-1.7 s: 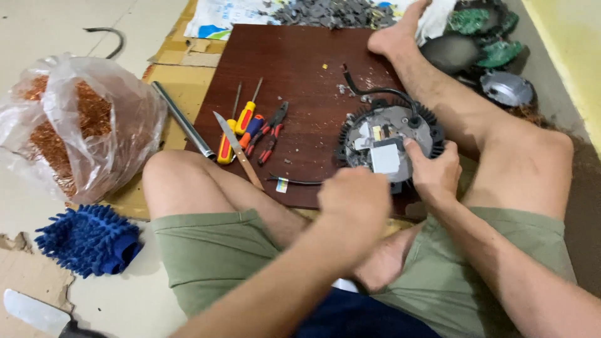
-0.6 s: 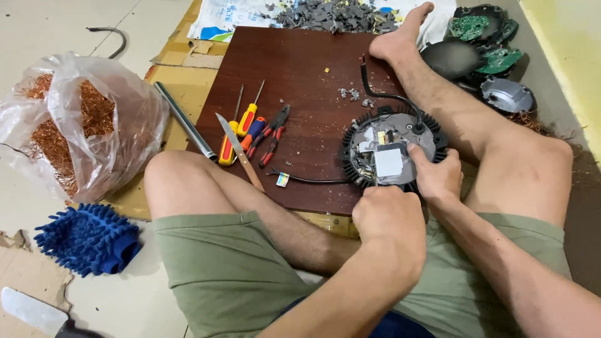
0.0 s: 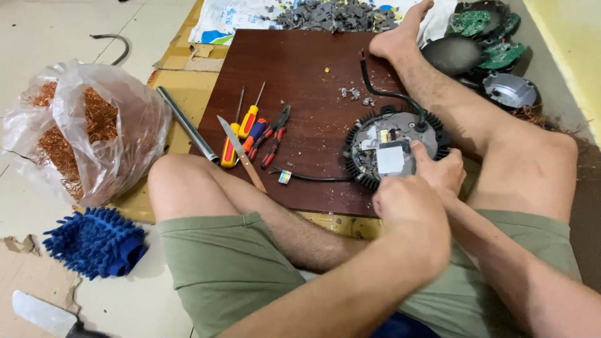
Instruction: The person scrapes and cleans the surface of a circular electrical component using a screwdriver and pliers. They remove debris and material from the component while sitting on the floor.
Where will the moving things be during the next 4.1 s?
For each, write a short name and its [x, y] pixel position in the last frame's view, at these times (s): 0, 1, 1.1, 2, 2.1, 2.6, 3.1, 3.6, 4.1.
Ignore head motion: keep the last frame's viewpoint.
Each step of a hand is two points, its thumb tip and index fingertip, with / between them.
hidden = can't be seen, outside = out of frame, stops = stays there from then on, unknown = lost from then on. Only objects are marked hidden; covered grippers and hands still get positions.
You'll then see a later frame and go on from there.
round black finned electrical component: [395, 150] [396, 153] [400, 154] [406, 151] [409, 149] [400, 152] [402, 152] [400, 152] [401, 158]
blue-handled flat screwdriver: hidden [347, 182] [348, 187] [324, 151] [300, 156] [332, 147] stops
red and black pliers: [273, 134] [273, 134] [273, 134] [273, 134] [273, 134] [273, 134] [294, 137] [340, 164] [367, 209]
wooden-handled knife: [241, 154] [241, 154] [241, 154] [241, 154] [241, 154] [241, 154] [237, 146] [262, 157] [262, 157]
left hand: [411, 204]/[417, 210] [344, 190]/[344, 191] [342, 194]/[345, 194] [315, 175]/[318, 162] [294, 181]/[293, 170] [269, 141]/[261, 137] [286, 154]/[274, 155] [328, 173]/[330, 172] [363, 213]/[361, 213]
right hand: [414, 145]/[445, 152] [410, 126]/[442, 130] [415, 132]/[445, 137] [430, 127]/[458, 136] [435, 128]/[460, 138] [424, 128]/[448, 139] [426, 127]/[448, 138] [421, 129]/[445, 138] [425, 134]/[454, 133]

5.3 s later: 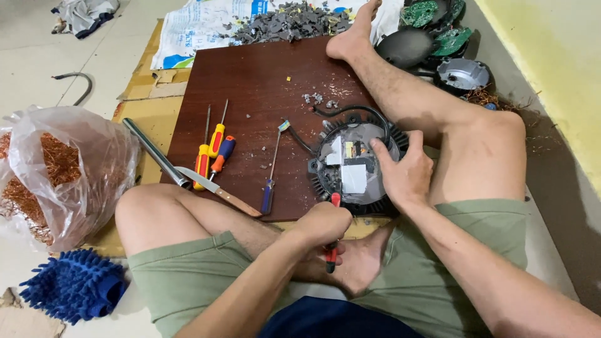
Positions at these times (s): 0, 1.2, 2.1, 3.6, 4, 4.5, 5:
round black finned electrical component: [359, 163] [350, 160] [349, 160] [360, 130] stops
red and black pliers: [333, 225] [331, 204] [309, 186] [301, 197] [304, 204] [298, 184] [263, 186]
left hand: [341, 222]/[349, 230] [350, 225]/[325, 220] [314, 205]/[302, 201] [313, 196]/[314, 194] [316, 207]/[316, 205] [292, 205]/[292, 174] [278, 192]/[278, 191]
right hand: [374, 141]/[402, 138] [364, 139]/[391, 134] [358, 122]/[378, 123] [392, 109]/[407, 124] [392, 140]/[406, 154] [365, 167]/[349, 168] [382, 173]/[379, 176]

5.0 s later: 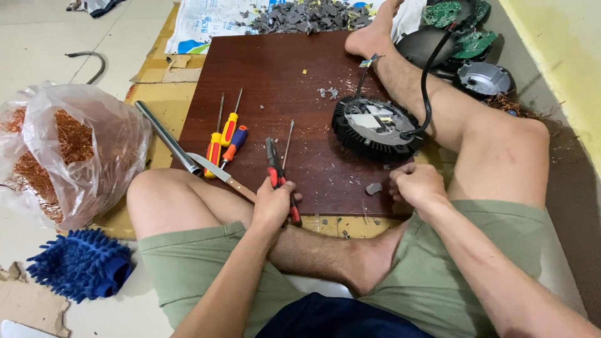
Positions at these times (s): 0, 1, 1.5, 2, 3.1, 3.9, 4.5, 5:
round black finned electrical component: [377, 129] [377, 129] [377, 129] [377, 129] [370, 151] [366, 153] [366, 153] [365, 160]
red and black pliers: [278, 178] [281, 181] [280, 182] [280, 180] [311, 174] [333, 173] [325, 191] [334, 198]
left hand: [290, 186]/[290, 185] [288, 185]/[288, 184] [286, 187]/[291, 186] [285, 188]/[292, 186] [299, 179]/[296, 159] [318, 177]/[316, 180] [329, 182]/[335, 182] [332, 183]/[343, 180]
right hand: [395, 174]/[392, 177] [394, 176]/[395, 178] [457, 117]/[446, 122] [483, 76]/[472, 86] [374, 153]/[411, 140] [379, 163]/[414, 150] [380, 162]/[406, 156] [376, 162]/[398, 157]

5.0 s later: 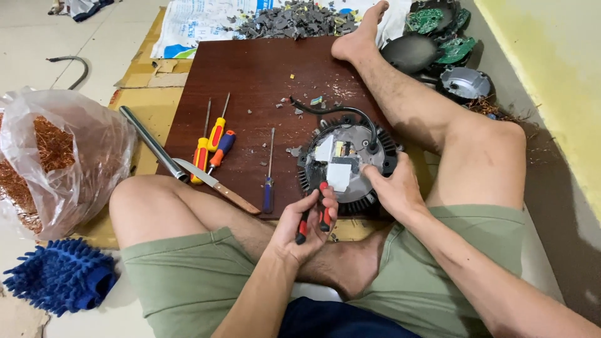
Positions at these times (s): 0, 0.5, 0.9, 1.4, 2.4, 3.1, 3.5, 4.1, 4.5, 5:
round black finned electrical component: [348, 162] [346, 163] [344, 161] [338, 155] [358, 146] [358, 145] [357, 145] [354, 152] [352, 150] [365, 145]
blue-handled flat screwdriver: [269, 174] [269, 174] [269, 174] [269, 174] [269, 174] [314, 180] [306, 172] [313, 187] [322, 184] [331, 180]
red and black pliers: [316, 202] [306, 206] [302, 203] [304, 200] [244, 146] [221, 161] stops
left hand: [317, 187]/[328, 183] [311, 198]/[314, 208] [313, 213]/[307, 217] [310, 194]/[320, 203] [261, 164]/[236, 153] [295, 185]/[310, 188] [288, 170]/[297, 171] [297, 195]/[298, 185] [317, 190]/[320, 192] [335, 216]/[325, 190]
right hand: [358, 165]/[381, 159] [362, 162]/[384, 159] [364, 162]/[386, 157] [351, 149]/[369, 145] [373, 132]/[393, 126] [364, 145]/[393, 137] [364, 144]/[387, 137] [366, 153]/[383, 139] [366, 147]/[376, 136] [374, 143]/[403, 143]

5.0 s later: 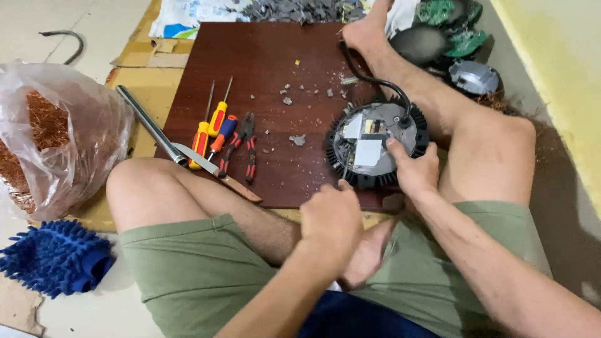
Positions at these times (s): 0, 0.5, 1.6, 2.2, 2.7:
blue-handled flat screwdriver: [345, 175] [325, 184] [342, 182] [318, 190] hidden
left hand: [345, 211]/[336, 184] [305, 188]/[314, 197] [333, 194]/[337, 201] [306, 193]/[310, 190] [335, 190]/[326, 191]
right hand: [387, 141]/[414, 143] [378, 143]/[402, 140] [392, 140]/[425, 141] [379, 141]/[411, 133] [380, 144]/[407, 139]

